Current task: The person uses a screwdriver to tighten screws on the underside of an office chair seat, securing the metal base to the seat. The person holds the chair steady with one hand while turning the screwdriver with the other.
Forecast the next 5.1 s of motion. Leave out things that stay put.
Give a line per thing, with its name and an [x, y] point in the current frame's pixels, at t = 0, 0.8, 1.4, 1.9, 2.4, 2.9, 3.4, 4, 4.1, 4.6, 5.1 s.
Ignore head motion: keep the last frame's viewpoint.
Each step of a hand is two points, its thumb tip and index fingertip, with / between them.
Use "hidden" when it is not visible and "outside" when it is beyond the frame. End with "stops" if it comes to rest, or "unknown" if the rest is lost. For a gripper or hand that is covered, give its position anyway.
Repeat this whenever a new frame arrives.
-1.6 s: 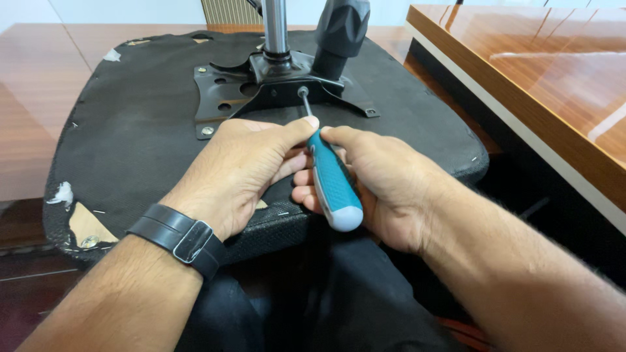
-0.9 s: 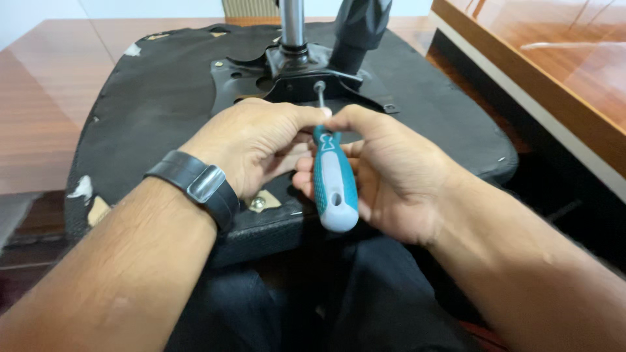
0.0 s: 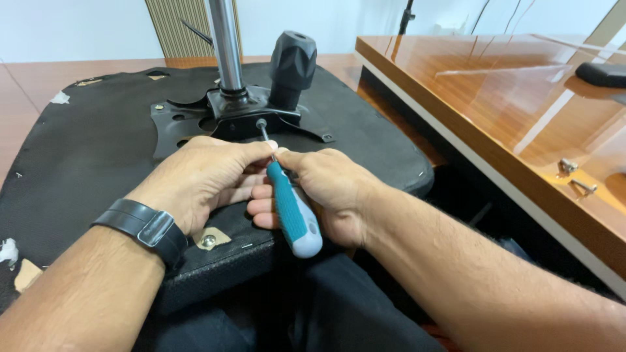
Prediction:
teal and grey screwdriver: [288, 198] [287, 198] [281, 202] [280, 205] [280, 201] [286, 194] [278, 186] [278, 200] [278, 201] [279, 198] [284, 196]
left hand: [270, 141]/[271, 164] [268, 149]/[272, 164] [267, 155]/[257, 175] [267, 150]/[265, 168] [262, 153]/[266, 167] [267, 148]/[267, 164] [266, 141]/[262, 164] [265, 152]/[263, 167] [265, 150]/[262, 164] [260, 146]/[259, 163] [266, 147]/[261, 163]
right hand: [276, 149]/[258, 178] [282, 165]/[265, 189] [268, 164]/[257, 192] [251, 171]/[246, 192] [261, 157]/[251, 193] [281, 154]/[264, 179] [268, 150]/[251, 179] [274, 158]/[255, 178] [280, 162]/[258, 185] [274, 163]/[262, 179] [268, 154]/[251, 175]

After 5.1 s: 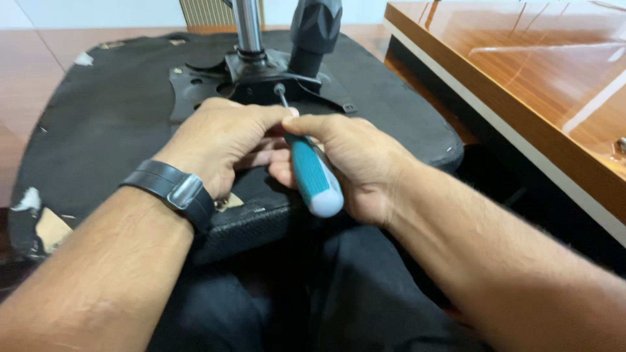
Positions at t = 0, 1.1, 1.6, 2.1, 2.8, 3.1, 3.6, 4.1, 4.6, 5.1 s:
teal and grey screwdriver: [307, 164] [300, 166] [290, 169] [298, 168] [290, 170] [284, 171] [300, 161] [288, 158] [299, 167] [293, 169]
left hand: [290, 111]/[283, 128] [287, 106]/[285, 133] [285, 111]/[285, 123] [285, 112]/[286, 131] [283, 110]/[283, 128] [280, 109]/[280, 129] [276, 111]/[281, 127] [274, 108]/[284, 118] [281, 108]/[289, 120] [288, 110]/[287, 129]
right hand: [292, 117]/[273, 140] [293, 111]/[272, 144] [276, 118]/[270, 143] [295, 121]/[270, 143] [279, 121]/[264, 146] [271, 126]/[269, 136] [295, 118]/[271, 131] [281, 113]/[266, 132] [273, 116]/[267, 121] [281, 114]/[270, 122]

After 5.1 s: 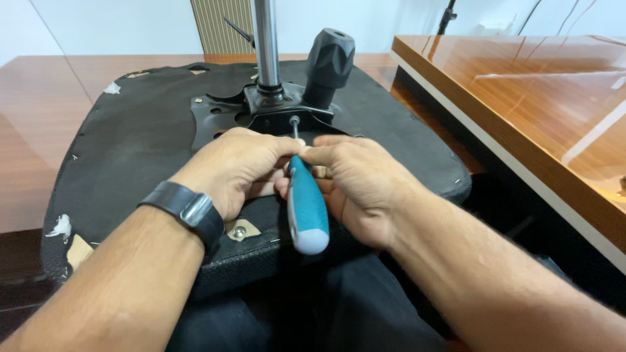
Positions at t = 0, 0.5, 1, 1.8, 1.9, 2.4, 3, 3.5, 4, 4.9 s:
teal and grey screwdriver: [304, 196] [307, 198] [319, 196] [310, 199] [310, 200] [309, 200] [304, 197] [304, 197] [307, 192] [312, 190]
right hand: [296, 147]/[285, 153] [300, 155]/[293, 181] [313, 154]/[300, 175] [296, 162]/[298, 189] [296, 168]/[303, 186] [292, 177]/[317, 182] [284, 174]/[300, 194] [275, 168]/[291, 199] [302, 152]/[299, 192] [295, 161]/[298, 189]

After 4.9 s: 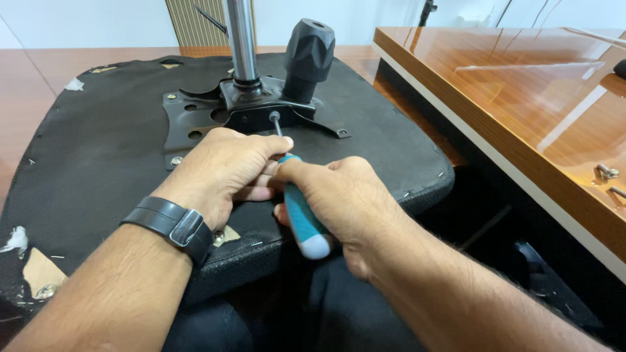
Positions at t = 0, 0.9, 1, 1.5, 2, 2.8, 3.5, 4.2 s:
right hand: [277, 168]/[281, 198] [269, 182]/[283, 207] [283, 163]/[283, 199] [288, 162]/[281, 201] [292, 170]/[289, 203] [279, 167]/[280, 201] [278, 167]/[283, 212] [293, 165]/[288, 205]

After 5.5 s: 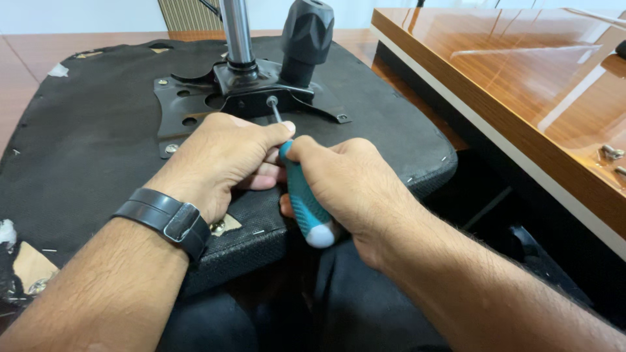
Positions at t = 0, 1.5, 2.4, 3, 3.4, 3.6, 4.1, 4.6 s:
right hand: [294, 151]/[286, 188] [275, 160]/[285, 192] [278, 160]/[283, 193] [274, 160]/[281, 191] [290, 147]/[287, 184] [275, 161]/[281, 193] [293, 141]/[284, 179] [300, 144]/[288, 181]

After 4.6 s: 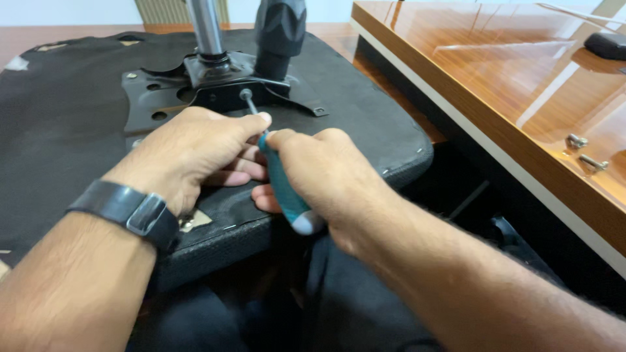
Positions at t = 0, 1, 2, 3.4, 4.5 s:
right hand: [273, 137]/[262, 175] [253, 147]/[258, 173] [245, 151]/[266, 190] [245, 147]/[261, 177] [260, 149]/[263, 178]

